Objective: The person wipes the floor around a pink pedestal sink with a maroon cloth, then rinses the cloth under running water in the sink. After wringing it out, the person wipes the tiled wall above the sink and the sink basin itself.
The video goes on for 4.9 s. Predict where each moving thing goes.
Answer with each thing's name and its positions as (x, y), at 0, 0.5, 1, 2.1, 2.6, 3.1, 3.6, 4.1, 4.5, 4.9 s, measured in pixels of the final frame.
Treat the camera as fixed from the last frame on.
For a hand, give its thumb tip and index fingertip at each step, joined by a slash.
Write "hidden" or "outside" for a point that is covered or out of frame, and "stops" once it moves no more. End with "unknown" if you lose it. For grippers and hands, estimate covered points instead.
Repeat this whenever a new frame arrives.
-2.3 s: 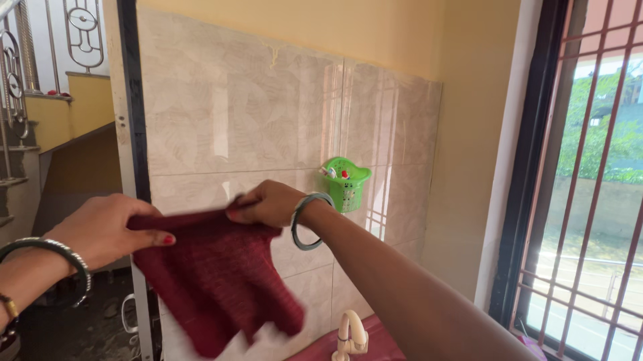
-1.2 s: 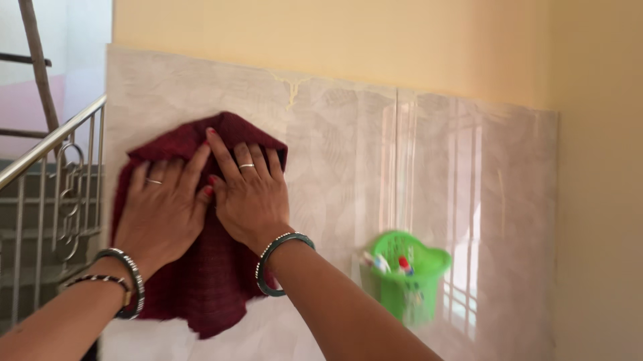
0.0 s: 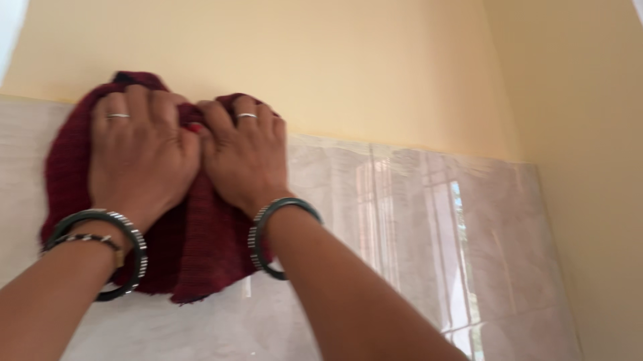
maroon cloth: (171, 191) (257, 192) (278, 190) (351, 206) (497, 217) (546, 253) (521, 266) (367, 219) (244, 207) (150, 206)
left hand: (186, 129)/(163, 109) (279, 137)/(263, 121) (298, 139)/(284, 124) (371, 158)/(356, 142) (523, 172)/(509, 158) (569, 219)/(566, 191) (537, 231)/(554, 194) (369, 175)/(376, 132) (244, 153)/(248, 104) (148, 145)/(150, 89)
right hand: (197, 128)/(203, 105) (288, 138)/(291, 118) (308, 141)/(313, 122) (383, 158)/(384, 141) (529, 173)/(525, 156) (565, 216)/(570, 189) (532, 223)/(548, 193) (372, 166)/(389, 126) (245, 143)/(270, 102) (141, 130)/(182, 86)

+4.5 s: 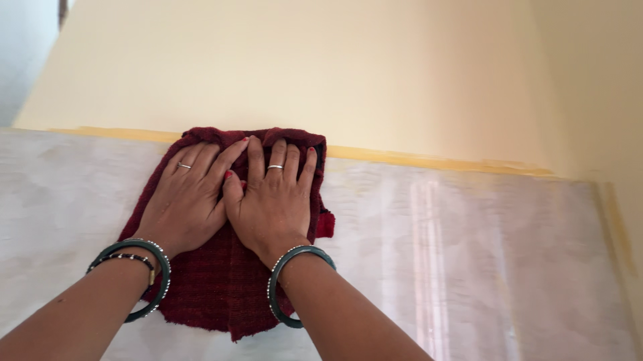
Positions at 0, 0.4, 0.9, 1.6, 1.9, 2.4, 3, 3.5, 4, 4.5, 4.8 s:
maroon cloth: (231, 233) (152, 230) (75, 208) (42, 358) (78, 302) (79, 264) (19, 305) (19, 216) (106, 230) (202, 254) (235, 265)
left hand: (233, 184)/(237, 141) (155, 179)/(159, 134) (73, 158)/(76, 108) (70, 312)/(55, 256) (100, 259)/(87, 204) (105, 225)/(73, 166) (18, 243)/outside (20, 165)/(6, 134) (125, 176)/(115, 143) (221, 207)/(208, 177) (255, 221)/(240, 187)
right hand: (231, 176)/(260, 137) (145, 169)/(185, 129) (59, 149)/(104, 106) (39, 309)/(56, 248) (93, 248)/(95, 200) (95, 213)/(95, 168) (21, 251)/(19, 195) (25, 164)/(18, 106) (122, 182)/(132, 137) (217, 209)/(220, 168) (250, 223)/(256, 182)

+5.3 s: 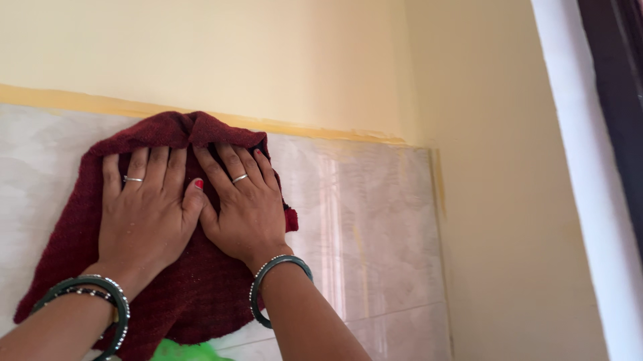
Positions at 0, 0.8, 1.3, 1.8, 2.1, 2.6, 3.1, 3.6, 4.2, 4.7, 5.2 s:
maroon cloth: (163, 236) (343, 239) (356, 233) (371, 244) (385, 304) outside (372, 243) outside (374, 283) (397, 284) (402, 300)
left hand: (196, 187)/(176, 150) (366, 200)/(351, 168) (385, 196)/(369, 162) (400, 210)/(386, 178) (414, 273)/(399, 242) (393, 329)/(386, 302) (399, 211)/(390, 190) (408, 343)/(404, 316) (314, 244)/(316, 258) (348, 268)/(351, 287) (360, 273)/(363, 292)
right hand: (195, 188)/(200, 145) (370, 203)/(375, 171) (386, 199)/(390, 168) (397, 213)/(404, 183) (411, 277)/(422, 245) (400, 327)/(407, 293) (401, 220)/(409, 189) (417, 340)/(423, 304) (362, 255)/(371, 236) (379, 274)/(383, 250) (375, 296)/(394, 246)

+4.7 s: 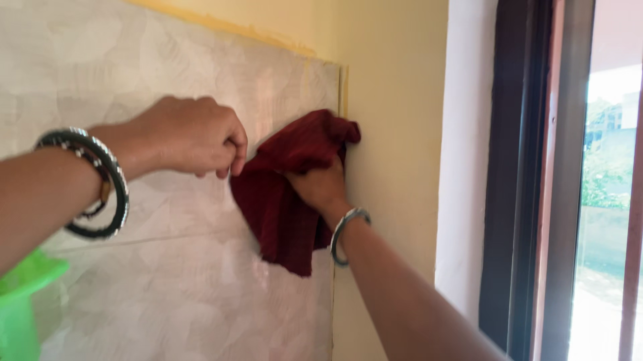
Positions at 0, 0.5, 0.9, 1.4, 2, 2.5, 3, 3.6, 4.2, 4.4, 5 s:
maroon cloth: (293, 189) (297, 203) (305, 211) (260, 244) (134, 103) outside outside outside hidden hidden outside
left hand: (218, 154)/(224, 176) (235, 162)/(239, 183) (230, 177)/(236, 197) (222, 185)/(225, 204) outside outside unknown
right hand: (274, 177)/(285, 156) (269, 199)/(296, 152) (275, 202)/(299, 167) (238, 240)/(253, 192) (69, 78)/(99, 28) outside outside unknown

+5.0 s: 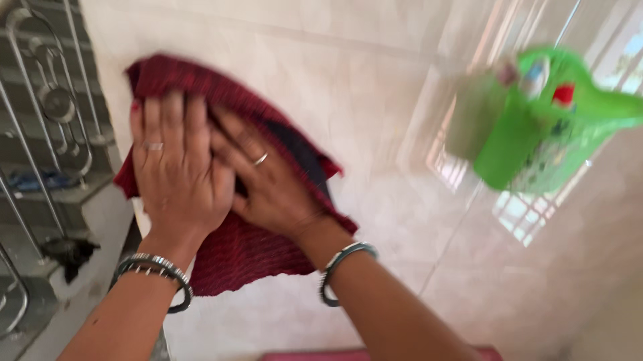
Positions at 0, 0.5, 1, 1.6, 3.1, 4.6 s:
maroon cloth: (233, 180) (242, 241) (213, 175) (250, 293) (271, 332) outside
left hand: (217, 156)/(197, 105) (217, 226)/(181, 190) (204, 152)/(173, 106) (248, 294)/(212, 266) (265, 330)/(243, 314) outside
right hand: (220, 188)/(206, 132) (231, 243)/(201, 213) (198, 192)/(194, 144) (249, 301)/(227, 283) (278, 341)/(267, 318) outside

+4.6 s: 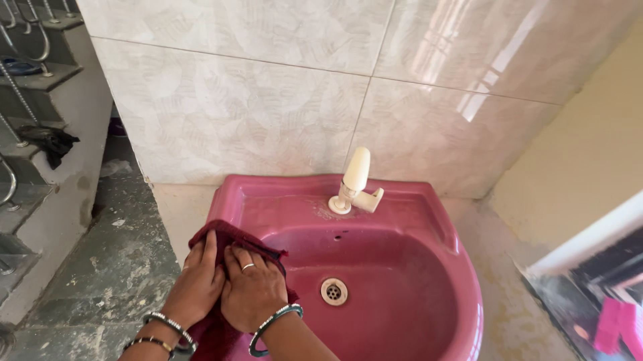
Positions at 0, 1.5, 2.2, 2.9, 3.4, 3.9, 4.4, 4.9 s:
maroon cloth: (236, 286) (269, 230) (253, 160) (168, 61) (175, 171) (156, 8) (243, 175) (335, 67)
left hand: (223, 266)/(212, 226) (245, 197)/(238, 177) (212, 132)/(227, 105) (81, 165)/(91, 151) (63, 175)/(67, 149) (73, 163)/(73, 134) (156, 170)/(159, 152) (271, 127)/(271, 110)
right hand: (228, 278)/(233, 245) (259, 207)/(251, 176) (225, 130)/(247, 98) (142, 56)/(105, 18) (159, 178)/(132, 162) (131, 3)/outside (227, 155)/(205, 160) (319, 74)/(306, 13)

